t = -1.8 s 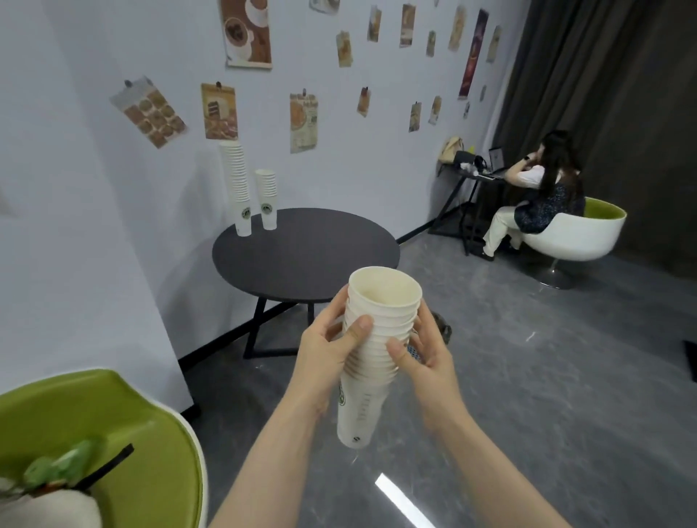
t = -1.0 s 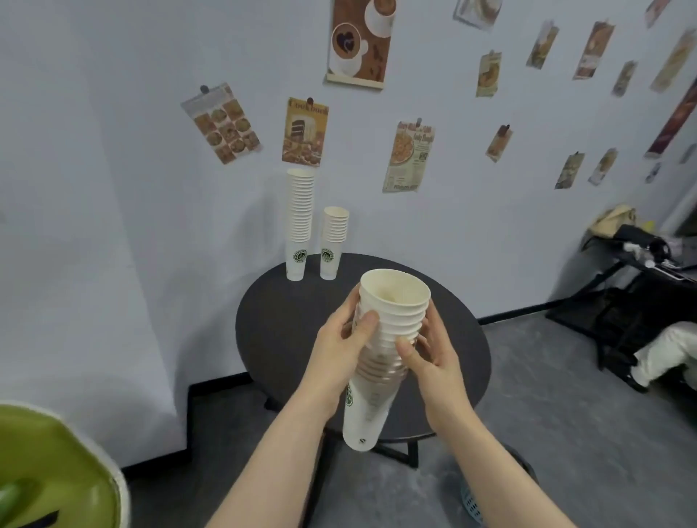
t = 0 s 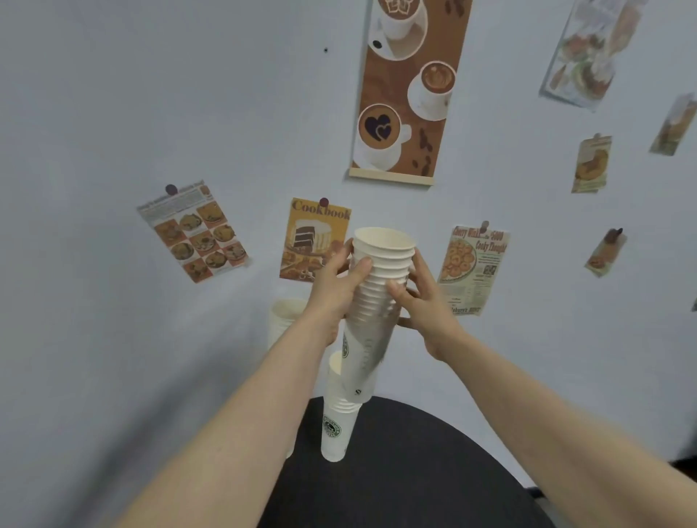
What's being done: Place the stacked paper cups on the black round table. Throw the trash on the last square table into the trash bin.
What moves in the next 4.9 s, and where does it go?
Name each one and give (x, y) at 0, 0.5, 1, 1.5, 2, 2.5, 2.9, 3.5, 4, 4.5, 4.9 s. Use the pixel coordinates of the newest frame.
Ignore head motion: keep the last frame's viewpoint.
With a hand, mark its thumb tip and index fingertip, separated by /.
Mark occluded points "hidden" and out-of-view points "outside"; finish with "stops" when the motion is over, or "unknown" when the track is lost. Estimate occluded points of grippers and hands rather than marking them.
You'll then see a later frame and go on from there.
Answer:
stack of white paper cups: (372, 310) (362, 296) (349, 347) (350, 353) (354, 348) stops
left hand: (370, 255)/(359, 236) (360, 254)/(353, 237) (348, 324)/(341, 304) (351, 332)/(336, 316) (318, 393)/(316, 364) outside unknown
right hand: (384, 279)/(406, 240) (371, 272)/(389, 241) (354, 338)/(369, 307) (358, 347)/(372, 315) (352, 442)/(347, 415) outside unknown

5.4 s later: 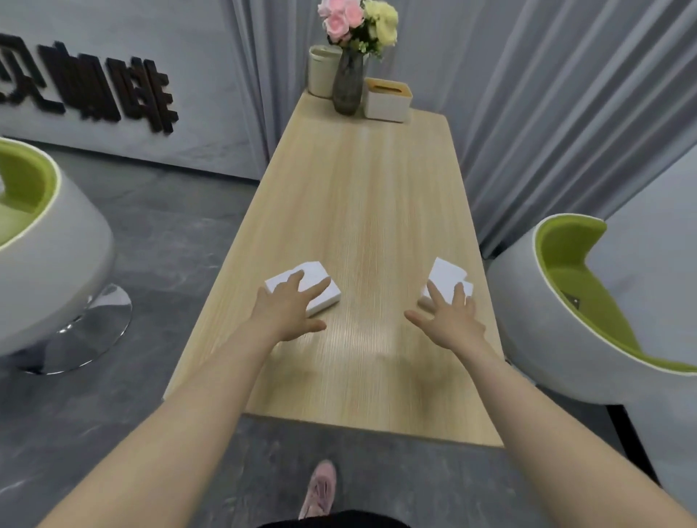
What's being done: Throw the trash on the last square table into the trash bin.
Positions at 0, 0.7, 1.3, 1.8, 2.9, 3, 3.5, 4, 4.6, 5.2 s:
square white foam block: (305, 287) (314, 287) (367, 231) (461, 311) hidden hidden hidden hidden hidden hidden
notched white foam block: (446, 284) (446, 280) (471, 293) (576, 496) hidden hidden hidden hidden hidden hidden
left hand: (326, 321)/(327, 274) (316, 316)/(321, 270) (370, 257)/(380, 225) (453, 351)/(487, 308) unknown
right hand: (407, 310)/(432, 281) (414, 285)/(438, 266) (436, 302)/(465, 275) (510, 485)/(582, 471) unknown

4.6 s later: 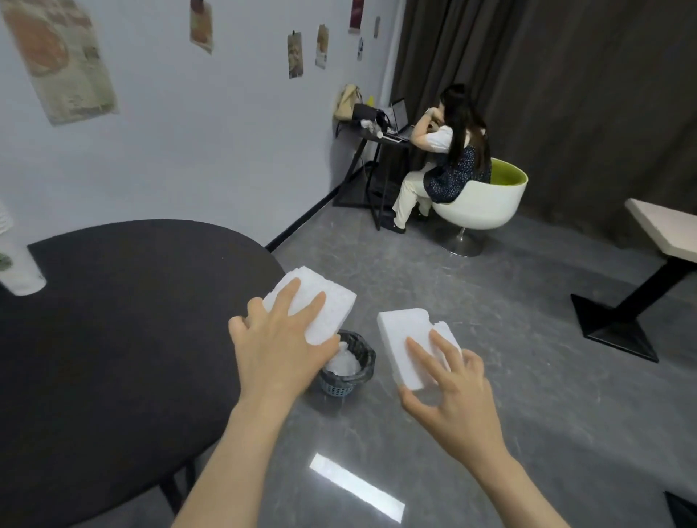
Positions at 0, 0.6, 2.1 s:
square white foam block: (310, 307) (346, 240) (342, 338)
notched white foam block: (417, 347) (415, 266) (354, 351)
left hand: (333, 334)/(322, 294) (363, 251)/(352, 232) (352, 351)/(343, 340)
right hand: (399, 390)/(406, 341) (411, 285)/(408, 266) (368, 344)/(361, 327)

